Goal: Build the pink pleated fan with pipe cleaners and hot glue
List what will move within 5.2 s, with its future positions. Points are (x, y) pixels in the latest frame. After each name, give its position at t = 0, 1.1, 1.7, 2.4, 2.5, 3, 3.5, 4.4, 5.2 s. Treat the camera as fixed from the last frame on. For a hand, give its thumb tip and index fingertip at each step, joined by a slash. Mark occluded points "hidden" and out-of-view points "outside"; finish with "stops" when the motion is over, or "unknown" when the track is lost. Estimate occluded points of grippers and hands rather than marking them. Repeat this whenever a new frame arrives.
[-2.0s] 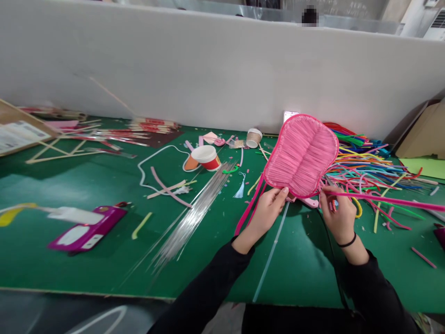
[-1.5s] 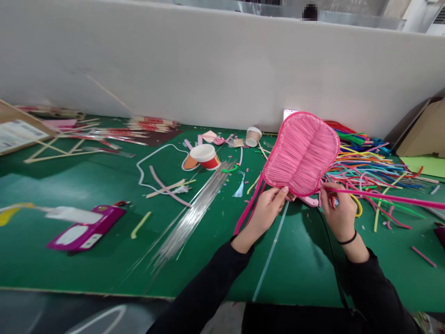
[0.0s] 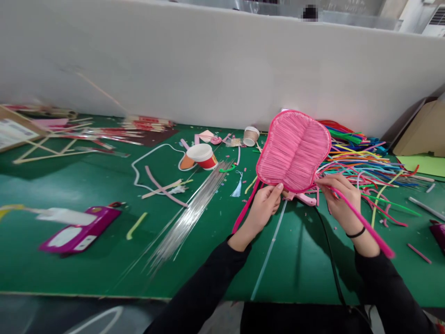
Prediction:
pink pleated fan: (293, 151) (292, 153) (293, 152) (291, 149) (290, 147) (290, 148) (280, 148) (279, 144) (284, 143)
long magenta pipe cleaner: (355, 212) (363, 156) (358, 151) (358, 153) (359, 153) (356, 157) (360, 156) (356, 133) (366, 133)
right hand: (321, 182)/(314, 183) (334, 166)/(334, 173) (318, 162)/(317, 169) (325, 155)/(321, 162) (326, 154)/(322, 160) (320, 158)/(315, 164) (319, 161)/(313, 161) (318, 160)/(315, 162) (315, 163)/(312, 168)

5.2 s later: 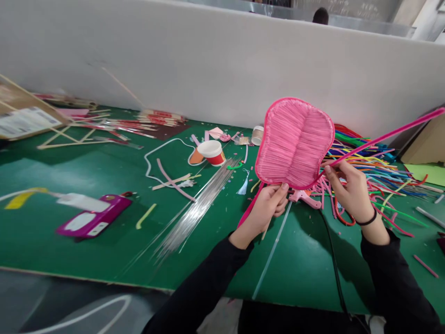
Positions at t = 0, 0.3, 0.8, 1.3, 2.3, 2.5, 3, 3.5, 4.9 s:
pink pleated fan: (295, 145) (297, 146) (297, 146) (299, 146) (301, 146) (303, 149) (304, 150) (311, 156) (309, 156)
long magenta pipe cleaner: (379, 140) (355, 128) (383, 153) (380, 152) (386, 166) (389, 169) (392, 161) (382, 165) (398, 181)
left hand: (293, 183)/(277, 201) (294, 185)/(278, 201) (293, 185)/(279, 201) (293, 186)/(281, 201) (294, 187)/(283, 203) (295, 189)/(283, 203) (294, 189)/(284, 203) (298, 193)/(288, 206) (296, 191)/(283, 205)
right hand: (325, 167)/(321, 171) (324, 168)/(319, 170) (326, 169)/(328, 170) (332, 165)/(331, 166) (332, 167)/(333, 166) (330, 169)/(334, 168) (330, 170)/(334, 168) (334, 169)/(334, 171) (338, 175)/(337, 173)

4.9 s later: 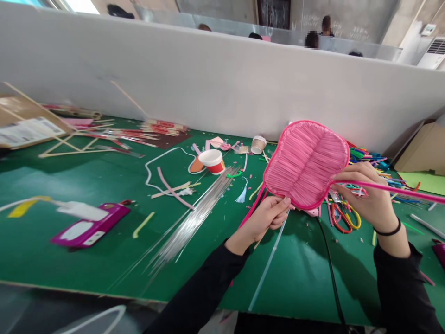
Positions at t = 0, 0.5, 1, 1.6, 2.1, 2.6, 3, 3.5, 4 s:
pink pleated fan: (306, 165) (310, 170) (288, 161) (293, 163) (289, 157) (266, 145) (266, 145) (269, 143) (251, 137)
long magenta pipe cleaner: (386, 188) (387, 197) (296, 132) (308, 140) (358, 169) (351, 173) (366, 174) (368, 171) (385, 161)
left hand: (293, 198)/(281, 212) (296, 202)/(278, 215) (278, 192)/(265, 204) (283, 195)/(267, 206) (284, 191)/(271, 204) (274, 184)/(262, 197) (273, 182)/(261, 197) (268, 179)/(260, 197) (258, 175)/(253, 195)
right hand: (332, 183)/(332, 181) (329, 182)/(333, 184) (351, 167)/(362, 150) (353, 164)/(348, 161) (342, 168)/(336, 171) (342, 171)/(335, 178) (356, 172)/(348, 173) (370, 167)/(363, 168) (394, 158)/(388, 160)

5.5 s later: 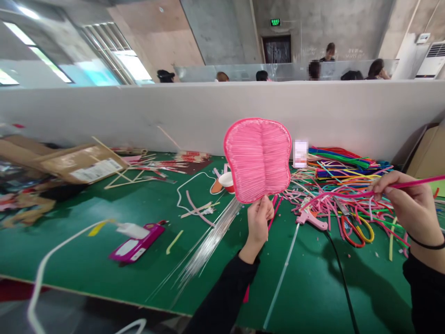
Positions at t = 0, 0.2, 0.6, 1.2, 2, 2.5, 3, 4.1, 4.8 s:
pink pleated fan: (259, 161) (262, 161) (262, 161) (267, 161) (274, 162) (274, 162) (270, 160) (259, 158) (207, 153)
long magenta pipe cleaner: (379, 189) (384, 179) (382, 194) (374, 184) (369, 172) (382, 170) (405, 170) hidden hidden
left hand: (267, 195)/(264, 214) (269, 195)/(265, 214) (270, 194)/(266, 214) (271, 195)/(268, 214) (275, 197)/(270, 215) (274, 198)/(270, 215) (272, 195)/(267, 212) (268, 194)/(264, 213) (238, 185)/(238, 204)
right hand: (379, 186)/(376, 191) (378, 180)/(373, 177) (385, 189)/(380, 192) (379, 183)/(374, 184) (381, 176)/(376, 174) (390, 166)/(378, 168) (427, 161)/(414, 163) (367, 186)/(371, 196) (335, 189)/(334, 187)

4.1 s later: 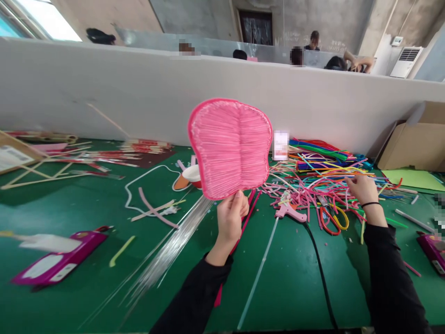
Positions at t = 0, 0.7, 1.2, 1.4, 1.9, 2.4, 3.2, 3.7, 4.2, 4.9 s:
pink pleated fan: (231, 148) (156, 140) (191, 146) (197, 151) (207, 153) (212, 155) (212, 161) (218, 161) (221, 161) (252, 160)
curved coral-pink pipe cleaner: hidden hidden hidden hidden hidden hidden hidden hidden (323, 139) (318, 231)
bundle of multicolored pipe cleaners: (323, 154) (323, 154) (323, 154) (318, 151) (318, 152) (316, 150) (311, 145) (333, 158) stops
left hand: (242, 189)/(238, 210) (203, 180)/(204, 202) (219, 180)/(218, 206) (223, 182)/(220, 207) (228, 184)/(227, 209) (231, 184)/(229, 208) (232, 185)/(228, 209) (237, 185)/(233, 209) (238, 185)/(232, 208) (255, 192)/(246, 207)
right hand: (345, 178)/(348, 187) (315, 182)/(314, 180) (322, 171)/(321, 160) (322, 174)/(321, 165) (323, 167)/(324, 157) (326, 166)/(332, 156) (322, 157)/(325, 142) (315, 176)/(317, 179) (323, 114)/(324, 120) (342, 173)/(339, 175)

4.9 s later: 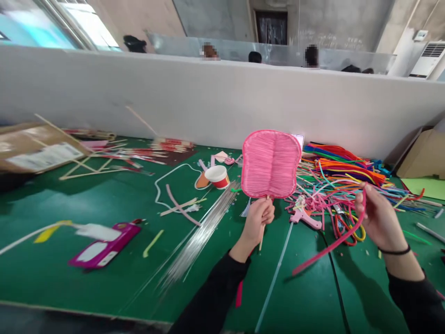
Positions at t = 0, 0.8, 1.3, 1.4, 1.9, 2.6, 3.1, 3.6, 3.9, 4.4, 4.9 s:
pink pleated fan: (271, 164) (295, 172) (304, 178) (306, 178) (304, 178) (317, 187) (300, 174) (295, 171) (298, 173) (305, 182) (305, 183)
curved coral-pink pipe cleaner: (339, 242) (316, 260) stops
left hand: (274, 197)/(264, 210) (290, 207)/(278, 221) (295, 213)/(278, 228) (296, 214)/(279, 228) (295, 212)/(278, 227) (297, 221)/(283, 233) (291, 208)/(275, 224) (289, 206)/(273, 222) (290, 207)/(274, 223) (293, 212)/(277, 225) (292, 214)/(278, 225)
right hand: (365, 184)/(360, 185) (313, 213)/(313, 201) (322, 214)/(315, 214) (323, 216)/(317, 216) (337, 210)/(334, 210) (326, 211)/(324, 214) (349, 205)/(345, 205) (333, 210)/(326, 222) (329, 211)/(325, 212) (374, 180)/(363, 185) (354, 178)/(352, 176)

